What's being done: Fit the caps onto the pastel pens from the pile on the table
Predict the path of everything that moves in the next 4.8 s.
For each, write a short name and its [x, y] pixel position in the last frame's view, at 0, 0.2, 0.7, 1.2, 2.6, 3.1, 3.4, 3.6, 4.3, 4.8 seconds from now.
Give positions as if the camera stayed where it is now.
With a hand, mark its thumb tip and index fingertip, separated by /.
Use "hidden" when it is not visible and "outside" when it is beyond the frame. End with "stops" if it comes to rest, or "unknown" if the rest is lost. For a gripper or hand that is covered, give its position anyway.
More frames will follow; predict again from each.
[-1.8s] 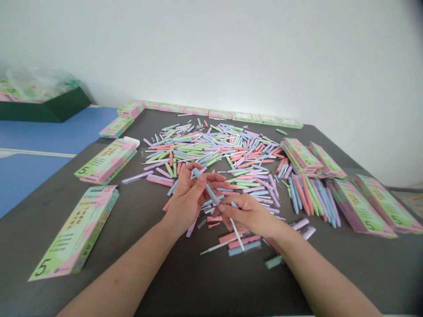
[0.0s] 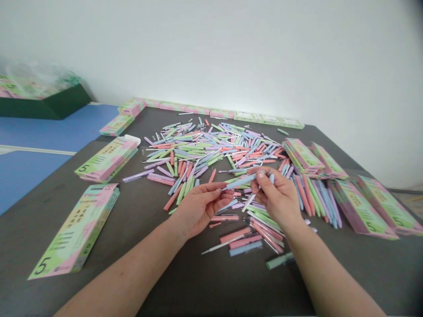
blue pen barrel with clip: [241, 182] [243, 181] [251, 188] [263, 187] [266, 209] [256, 230] [255, 229] [269, 229] [262, 230] [260, 238]
white ink refill: [250, 201] [251, 200] [252, 203] [256, 205] [254, 221] [249, 232] [249, 227] [256, 228] [248, 233] [250, 232]
blue tapered pen section: [271, 180] [273, 179] [266, 187] [273, 184] [275, 183] [262, 202] [267, 203] [282, 202] [276, 204] [272, 212]
small pale blue pen clicker: [224, 189] [226, 189] [223, 187] hidden [247, 183] [238, 195] [242, 194] [242, 194] [249, 202] [247, 204]
left hand: [221, 192]/[228, 186] [222, 191]/[229, 185] [224, 189]/[228, 183] [233, 214]/[242, 222] [249, 187]/[246, 186] [236, 199]/[242, 195] [234, 194]/[245, 193] [236, 195]/[246, 193] [250, 202]/[247, 204] [247, 199]/[243, 204]
right hand: [258, 173]/[250, 174] [261, 171]/[254, 173] [258, 170]/[254, 177] [264, 167]/[261, 175] [257, 178]/[251, 182] [241, 195]/[233, 194] [247, 192]/[241, 195] [260, 188]/[251, 194] [255, 190]/[246, 196] [253, 200]/[246, 201]

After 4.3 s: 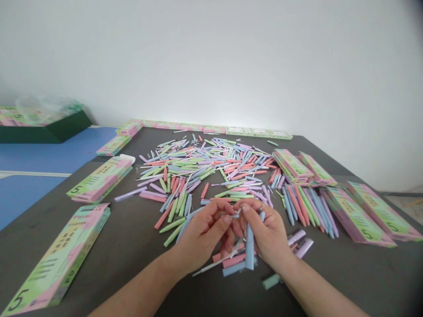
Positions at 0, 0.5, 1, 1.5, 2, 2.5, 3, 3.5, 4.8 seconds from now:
blue pen barrel with clip: [250, 245] [247, 254] [247, 271] [247, 266] [249, 257] [250, 256] [243, 253] [241, 221] [226, 206]
white ink refill: [236, 248] [237, 248] [238, 249] [239, 250] [240, 251] [237, 255] [230, 255] [229, 232] [222, 218]
blue tapered pen section: [262, 217] [258, 225] [251, 236] [252, 232] [254, 223] [254, 220] [250, 219] [250, 219] [248, 230]
small pale blue pen clicker: [236, 216] [233, 218] [228, 221] [228, 220] [230, 218] [228, 211] [229, 213] [217, 205] [213, 200]
left hand: [235, 216]/[234, 217] [232, 213]/[230, 218] [228, 211]/[225, 219] [226, 213]/[226, 222] [231, 221]/[248, 206] [231, 218]/[234, 196] [229, 217]/[238, 212] [222, 205]/[227, 202] [214, 203]/[219, 195]
right hand: [241, 203]/[233, 210] [239, 213]/[233, 215] [231, 232]/[226, 236] [231, 228]/[231, 233] [231, 217]/[226, 217] [233, 214]/[229, 215] [232, 213]/[224, 215] [243, 194]/[237, 203] [236, 202]/[229, 202]

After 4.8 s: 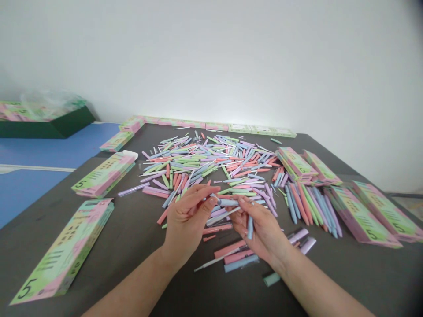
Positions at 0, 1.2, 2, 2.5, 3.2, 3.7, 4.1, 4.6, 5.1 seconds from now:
blue pen barrel with clip: [229, 203] [223, 207] [218, 197] [223, 197] [228, 205] [228, 207] [228, 206] [226, 205] [226, 203]
white ink refill: [225, 215] [227, 250] [226, 231] [263, 195] [255, 200] [245, 203] [245, 203] [242, 200] [247, 199]
blue tapered pen section: [251, 227] [246, 232] [248, 228] [282, 211] [274, 213] [259, 219] [259, 219] [277, 208] [279, 205]
left hand: [217, 200]/[222, 191] [212, 200]/[223, 192] [217, 198]/[223, 194] [225, 202]/[229, 197] [229, 208]/[238, 200] [230, 212]/[240, 202] [230, 210]/[239, 201] [227, 209]/[235, 199] [226, 207]/[232, 200]
right hand: [239, 199]/[231, 199] [229, 210]/[224, 218] [236, 202]/[225, 205] [284, 181]/[277, 190] [271, 185]/[265, 195] [254, 192]/[243, 201] [252, 193]/[239, 198] [252, 196]/[250, 194] [279, 194]/[276, 190]

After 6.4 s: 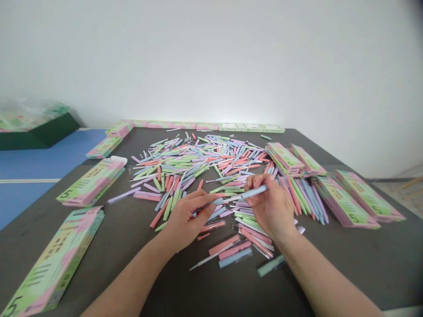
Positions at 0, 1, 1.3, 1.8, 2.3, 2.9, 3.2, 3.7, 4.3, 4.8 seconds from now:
blue tapered pen section: [254, 192] [249, 193] [234, 199] [242, 197] [241, 199] [238, 198] [236, 198] [232, 199] stops
right hand: [267, 174]/[259, 188] [261, 178]/[252, 191] [241, 189]/[238, 195] [232, 204]/[235, 198] [230, 204]/[231, 199] [233, 203]/[230, 188] [233, 201]/[231, 197] [236, 196]/[233, 205] [236, 191]/[240, 210] [232, 197]/[234, 207]

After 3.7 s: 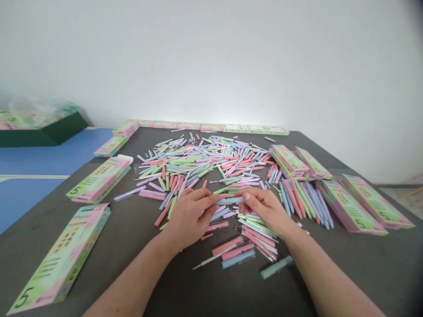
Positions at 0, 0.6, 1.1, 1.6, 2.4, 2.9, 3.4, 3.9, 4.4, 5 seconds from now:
blue pen barrel with clip: [221, 202] [222, 201] [222, 201] [223, 201] [218, 190] [214, 191] [209, 193] [210, 192] [210, 193] [252, 169]
blue tapered pen section: [237, 200] [236, 200] [233, 200] [239, 199] [237, 190] [231, 194] [225, 199] [226, 197] [226, 199] [261, 179]
left hand: [217, 205]/[227, 196] [215, 205]/[225, 197] [215, 204]/[226, 197] [216, 204]/[225, 197] [204, 188]/[206, 188] [200, 187]/[203, 185] [198, 185]/[201, 182] [199, 186]/[201, 183] [201, 187]/[203, 186] [202, 193]/[202, 181]
right hand: [241, 197]/[237, 206] [241, 192]/[244, 211] [236, 198]/[239, 208] [234, 203]/[231, 198] [242, 192]/[239, 189] [235, 197]/[233, 194] [230, 205]/[219, 198] [232, 201]/[225, 203] [231, 204]/[222, 204] [265, 184]/[265, 190]

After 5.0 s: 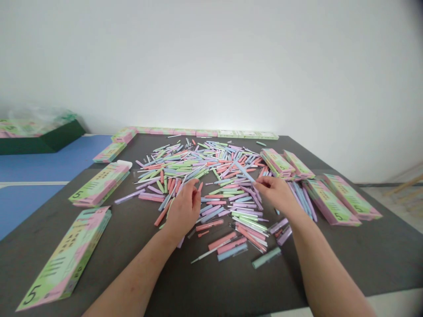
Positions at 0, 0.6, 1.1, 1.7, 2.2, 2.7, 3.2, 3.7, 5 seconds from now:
blue pen barrel with clip: [243, 171] [299, 189] [297, 195] stops
blue tapered pen section: [251, 180] [301, 197] hidden hidden hidden hidden hidden hidden hidden
green pen barrel: [216, 176] [216, 176] [216, 176] [216, 176] [216, 176] [217, 176] [212, 177] [206, 186] [196, 183]
left hand: [198, 193]/[199, 182] [217, 200]/[219, 191] [207, 195]/[208, 188] [194, 192]/[197, 186] [193, 194]/[195, 192] [193, 195]/[196, 194] [199, 195]/[200, 183] [198, 192]/[200, 187] [196, 192]/[194, 189]
right hand: [255, 184]/[255, 190] [303, 199]/[300, 203] [298, 199]/[297, 203] [273, 187]/[272, 189] [224, 189]/[217, 190] [219, 191]/[216, 192] [216, 180]/[215, 179] [216, 182]/[215, 179] [237, 196]/[230, 198]

